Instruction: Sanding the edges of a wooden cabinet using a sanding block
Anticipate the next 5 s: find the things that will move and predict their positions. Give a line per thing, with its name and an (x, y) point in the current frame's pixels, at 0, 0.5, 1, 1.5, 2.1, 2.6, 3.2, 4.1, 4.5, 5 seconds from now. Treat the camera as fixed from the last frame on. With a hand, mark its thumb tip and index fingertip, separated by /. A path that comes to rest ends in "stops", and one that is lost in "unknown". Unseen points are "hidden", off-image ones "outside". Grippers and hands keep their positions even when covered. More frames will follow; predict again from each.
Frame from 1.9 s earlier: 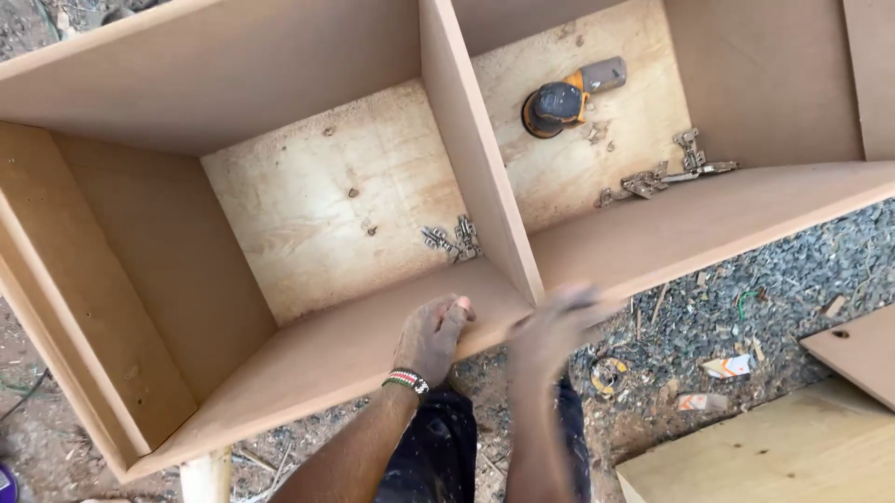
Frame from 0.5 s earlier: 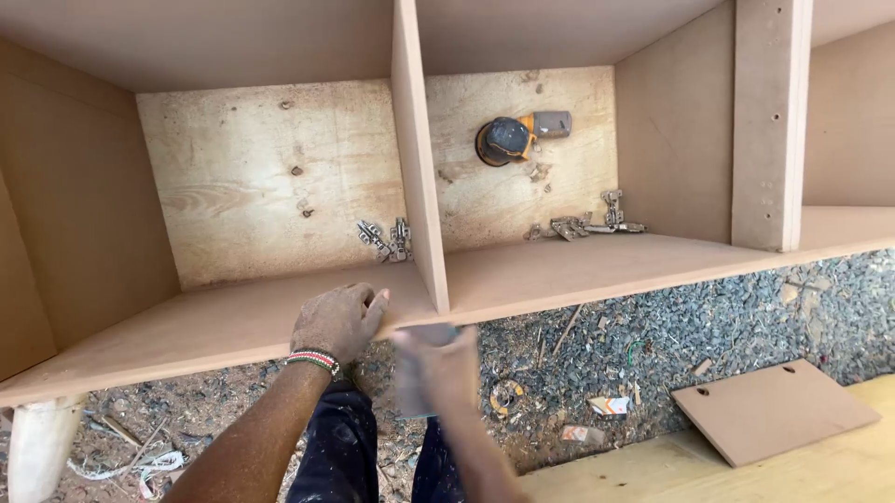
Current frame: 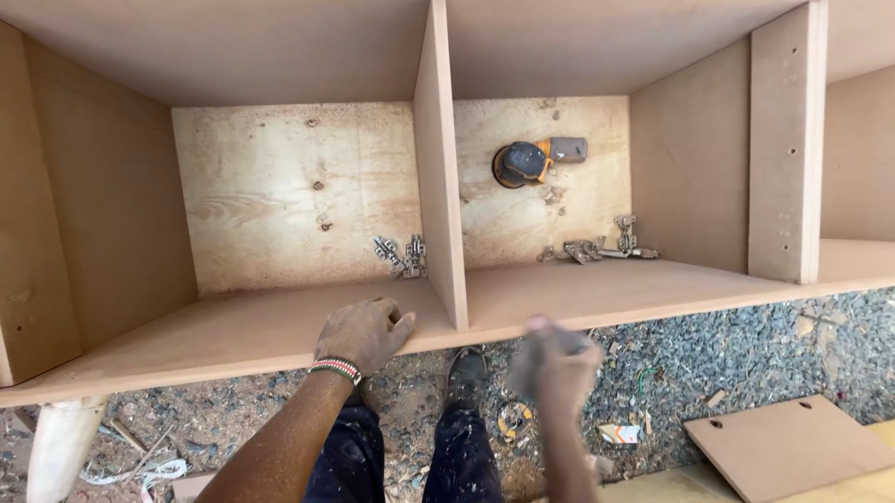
gray sanding block: (543, 358) (544, 337) (541, 316) (571, 317) (479, 333) (410, 374) (452, 345) (488, 337) (481, 340) (557, 333)
left hand: (414, 314)/(394, 330) (455, 330)/(455, 338) (448, 297)/(450, 319) (452, 292)/(445, 315) (454, 300)/(440, 319) (452, 317)/(444, 328) (426, 267)/(440, 283) (442, 279)/(433, 308) (439, 284)/(439, 304) (410, 259)/(438, 288)
right hand: (525, 329)/(548, 347) (550, 317)/(586, 334) (579, 316)/(585, 318) (592, 315)/(606, 318) (514, 326)/(530, 334) (420, 353)/(465, 351) (456, 356)/(433, 324) (468, 335)/(455, 316) (504, 358)/(488, 340) (529, 350)/(516, 312)

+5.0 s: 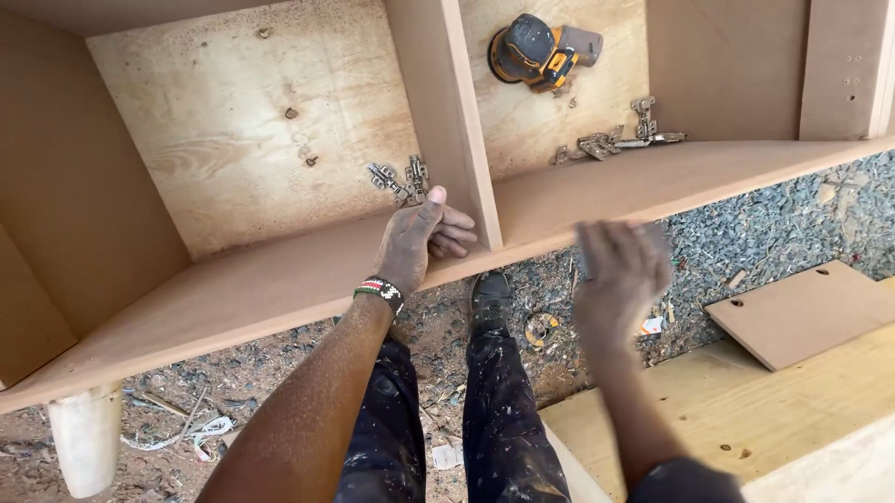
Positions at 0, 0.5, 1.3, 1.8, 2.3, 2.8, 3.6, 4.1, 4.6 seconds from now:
gray sanding block: (615, 251) (467, 295) (658, 274) (434, 298) hidden hidden (681, 217) (667, 220) (551, 282)
left hand: (434, 190)/(470, 219) (370, 182)/(426, 195) (431, 227)/(433, 253) (416, 223)/(429, 249) (413, 214)/(437, 251) (434, 227)/(445, 263) (439, 238)/(426, 268) (469, 271)/(445, 262) (463, 290)/(472, 280)
right hand: (582, 275)/(566, 234) (486, 329)/(457, 290) (667, 263)/(674, 272) (498, 265)/(475, 239) (517, 267)/(478, 233) (509, 270)/(481, 256) (691, 225)/(652, 195) (682, 208)/(695, 227) (552, 288)/(548, 273)

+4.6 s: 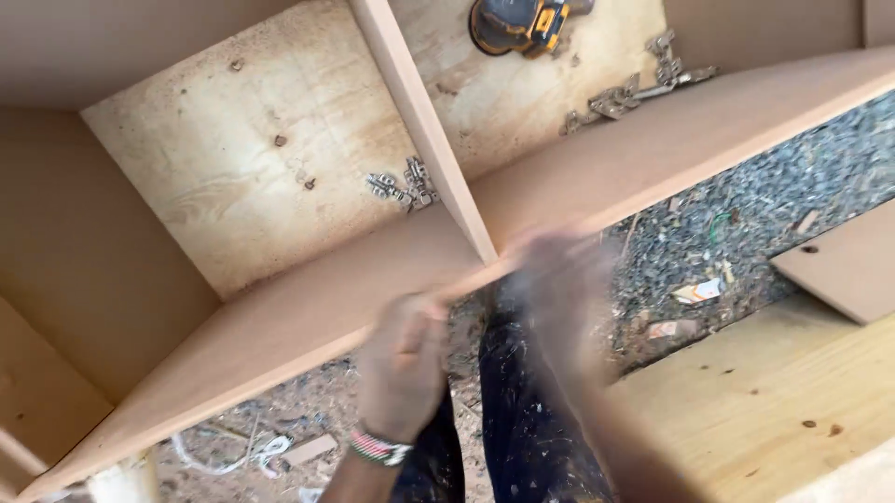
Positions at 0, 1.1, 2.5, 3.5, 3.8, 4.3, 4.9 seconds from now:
gray sanding block: (557, 268) hidden (781, 131) (435, 319) (514, 285) (469, 302) (653, 205)
left hand: (437, 308)/(450, 293) (389, 255)/(400, 243) (454, 187)/(450, 217) (349, 247)/(369, 257) (324, 276)/(344, 282) (379, 262)/(397, 266) (508, 184)/(518, 191)
right hand: (558, 276)/(552, 259) (482, 339)/(462, 332) (731, 152)/(710, 148) (432, 348)/(404, 321) (512, 268)/(488, 267) (476, 304)/(457, 293) (671, 218)/(648, 183)

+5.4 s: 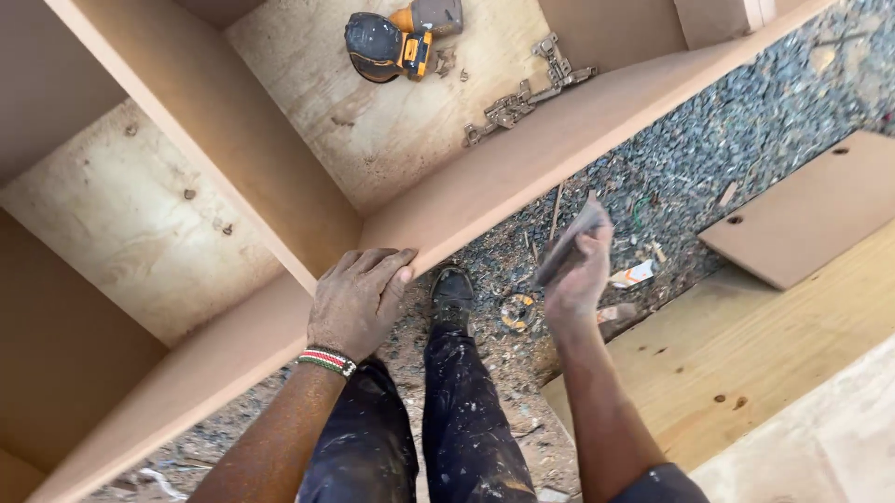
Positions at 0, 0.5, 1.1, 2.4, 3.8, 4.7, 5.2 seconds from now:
gray sanding block: (568, 245) hidden hidden (508, 204) (720, 92) (493, 203) (462, 208)
left hand: (411, 271)/(414, 252) (381, 235)/(345, 255) (403, 217)/(433, 231) (406, 215)/(420, 225) (400, 223)/(396, 251) (316, 183)/(350, 185) (365, 142)/(383, 135)
right hand: (583, 231)/(593, 203) (448, 241)/(481, 239) (422, 263)/(431, 241) (512, 197)/(534, 194) (676, 49)/(733, 19) (482, 205)/(464, 181) (466, 223)/(441, 214)

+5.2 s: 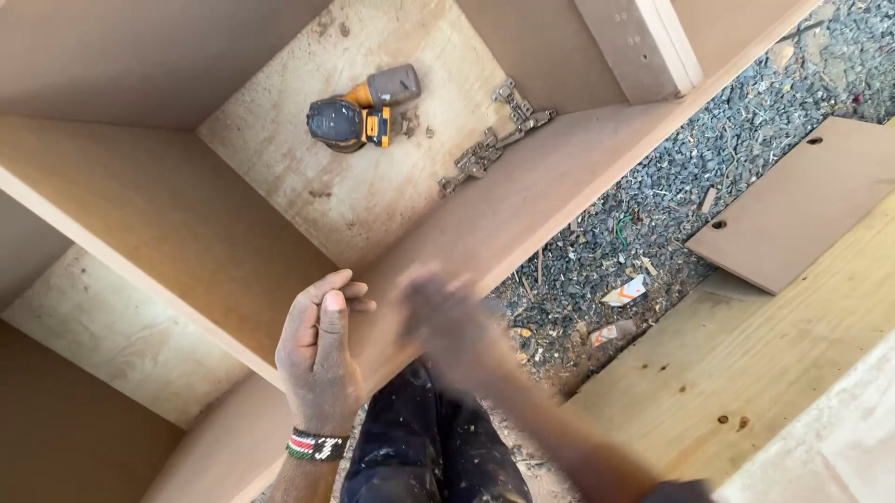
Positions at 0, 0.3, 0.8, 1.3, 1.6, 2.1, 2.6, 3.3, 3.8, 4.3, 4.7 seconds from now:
gray sanding block: (439, 307) (630, 162) (518, 237) (500, 295) (516, 273) (542, 236) (650, 168) (608, 189) (643, 153) hidden hidden
left hand: (331, 294)/(350, 276) (353, 286)/(353, 263) (527, 264)/(497, 205) (511, 261)/(498, 236) (648, 157)/(628, 137) (538, 242)/(524, 214) (665, 140)/(644, 139) (574, 142)/(590, 154) (595, 135)/(604, 153) (574, 143)/(592, 166) (579, 147)/(577, 178)
right hand: (444, 322)/(420, 314) (580, 173)/(595, 132) (517, 258)/(548, 222) (519, 291)/(497, 286) (636, 173)/(627, 167) (536, 254)/(545, 238) (661, 158)/(667, 171) (675, 149)/(611, 140) (685, 126)/(662, 133) (709, 104)/(650, 130) (819, 61)/(811, 7)

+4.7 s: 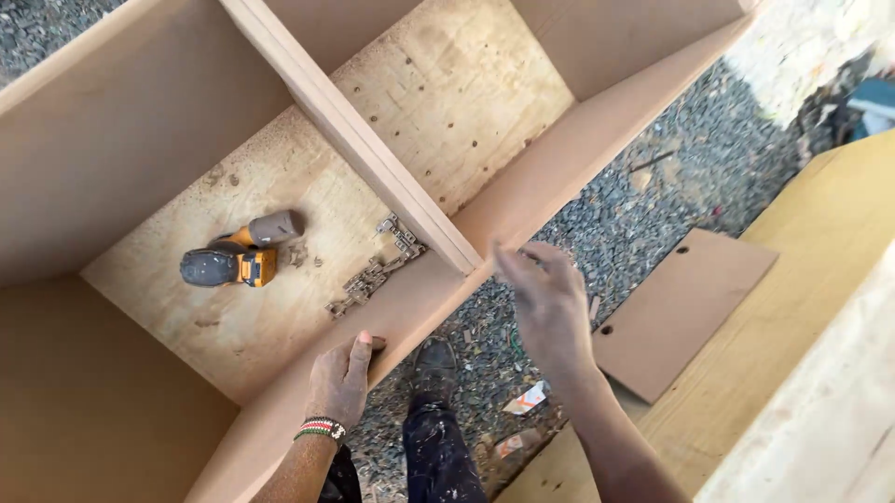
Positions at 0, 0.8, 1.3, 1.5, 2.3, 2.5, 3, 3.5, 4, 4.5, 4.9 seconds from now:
gray sanding block: hidden (382, 392) (449, 318) (443, 329) (417, 379) (544, 265) (509, 288) (536, 228) (567, 202) (475, 272) hidden
left hand: (364, 334)/(384, 347) (191, 424)/(233, 412) (125, 454)/(130, 430) (182, 439)/(190, 416) (345, 335)/(363, 352) (376, 341)/(371, 359) (395, 326)/(408, 323) (370, 280)/(424, 297) (375, 278)/(426, 294) (380, 286)/(419, 295) (420, 318)/(435, 304)
right hand: (525, 278)/(502, 245) (409, 398)/(384, 380) (473, 363)/(438, 323) (327, 502)/(299, 477) (416, 381)/(407, 376) (543, 273)/(528, 257) (519, 273)/(531, 257) (527, 226)/(539, 231) (564, 195)/(570, 209) (454, 266)/(518, 253) (500, 269)/(472, 272)

